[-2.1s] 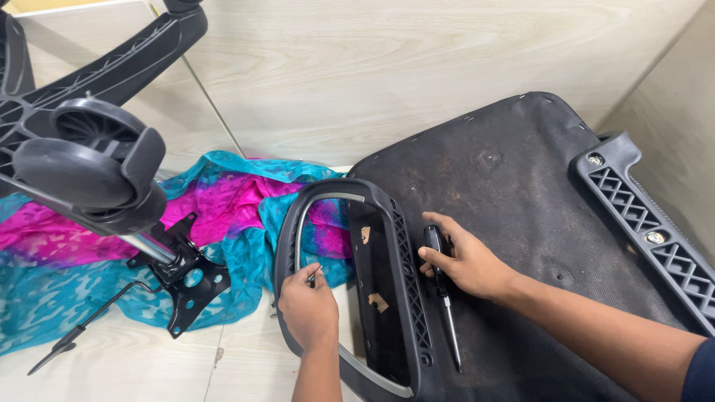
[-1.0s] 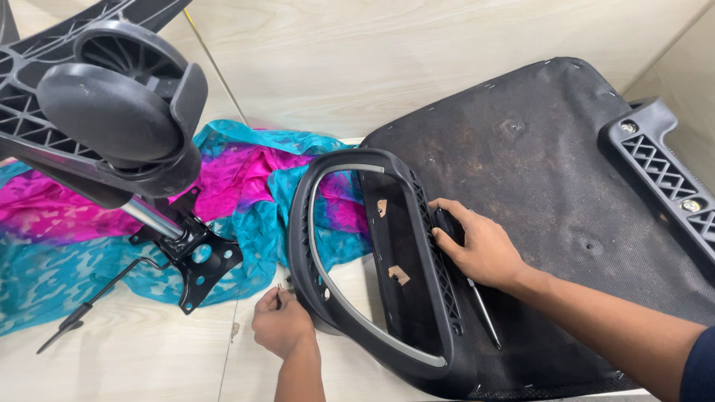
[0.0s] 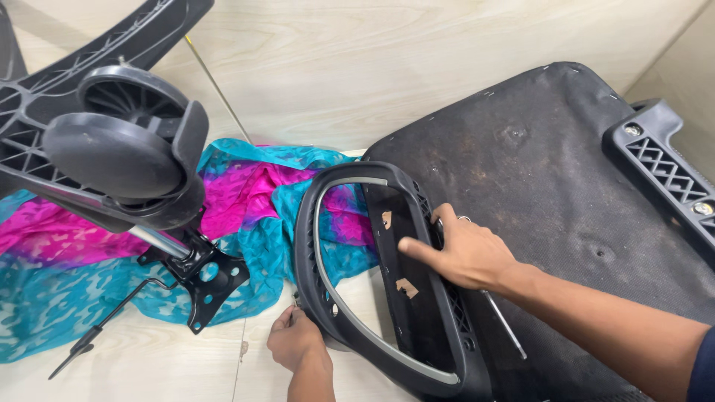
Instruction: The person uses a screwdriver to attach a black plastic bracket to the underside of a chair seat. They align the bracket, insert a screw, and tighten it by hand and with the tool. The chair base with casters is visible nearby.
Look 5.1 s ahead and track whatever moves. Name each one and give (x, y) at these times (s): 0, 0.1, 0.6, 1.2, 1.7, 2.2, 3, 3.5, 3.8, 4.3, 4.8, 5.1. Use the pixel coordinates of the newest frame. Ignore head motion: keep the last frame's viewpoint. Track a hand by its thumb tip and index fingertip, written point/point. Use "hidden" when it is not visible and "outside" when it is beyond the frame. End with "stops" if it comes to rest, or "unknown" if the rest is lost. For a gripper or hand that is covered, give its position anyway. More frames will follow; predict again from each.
black-handled screwdriver: (478, 284) (472, 286) (457, 294) (464, 297) (474, 299) (535, 306) (700, 272) (675, 283) (677, 273) (693, 278) outside outside
left hand: (297, 312)/(296, 309) (296, 314)/(296, 309) (297, 324)/(291, 317) (297, 317)/(283, 313) (295, 313)/(283, 300) (404, 264)/(394, 248) (684, 253)/(638, 243) (614, 253)/(586, 254) (615, 248)/(584, 250) (632, 256)/(595, 259) (671, 253)/(620, 244) (705, 238)/(643, 226)
right hand: (409, 246)/(443, 219) (408, 264)/(443, 223) (415, 260)/(442, 226) (422, 262)/(447, 225) (453, 255)/(445, 234) (516, 273)/(515, 233) (692, 282)/(649, 248) outside outside outside outside outside

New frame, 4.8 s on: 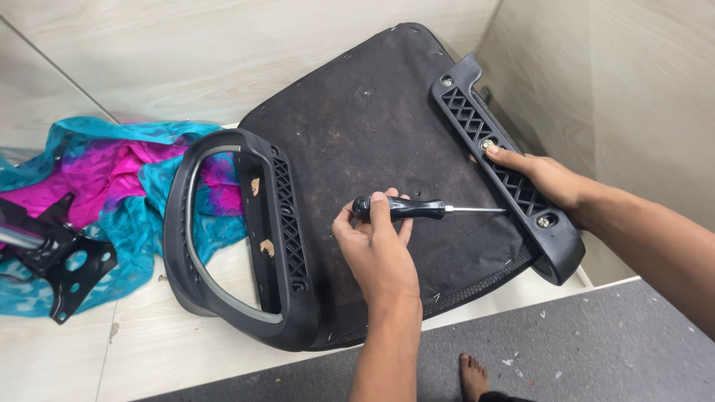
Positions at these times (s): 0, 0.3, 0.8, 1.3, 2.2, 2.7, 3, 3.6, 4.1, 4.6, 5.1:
black-handled screwdriver: (430, 209) (439, 201) (451, 181) (459, 178) (456, 168) (495, 179) (497, 179) (498, 178) (504, 163) (507, 166) (521, 180)
left hand: (377, 199)/(366, 195) (391, 184)/(370, 178) (423, 154)/(396, 135) (453, 175)/(393, 125) (453, 155)/(381, 120) (499, 164)/(431, 114) (503, 168)/(441, 115) (511, 171)/(452, 112) (540, 151)/(488, 99) (535, 145)/(512, 97) (578, 169)/(530, 128)
right hand: (491, 152)/(491, 194) (491, 153)/(486, 187) (478, 156)/(478, 192) (481, 152)/(476, 186) (480, 158)/(464, 190) (479, 153)/(460, 185) (476, 152)/(455, 181) (470, 152)/(455, 184) (472, 157)/(456, 186) (472, 151)/(450, 180) (454, 155)/(441, 176)

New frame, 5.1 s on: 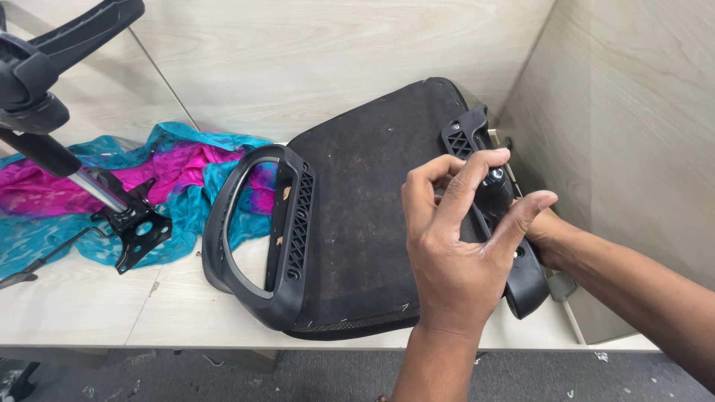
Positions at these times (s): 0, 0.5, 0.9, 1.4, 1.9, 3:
black-handled screwdriver: (498, 208) (486, 198) (482, 206) (489, 213) (486, 216) (492, 188)
left hand: (551, 204)/(507, 162) (499, 187)/(476, 148) (508, 195)/(477, 155) (519, 204)/(491, 163) (513, 205)/(484, 166) (507, 159)/(448, 109)
right hand: (471, 191)/(461, 211) (486, 193)/(482, 220) (497, 195)/(484, 224) (517, 237)/(535, 240) (503, 227)/(500, 251) (505, 227)/(505, 253)

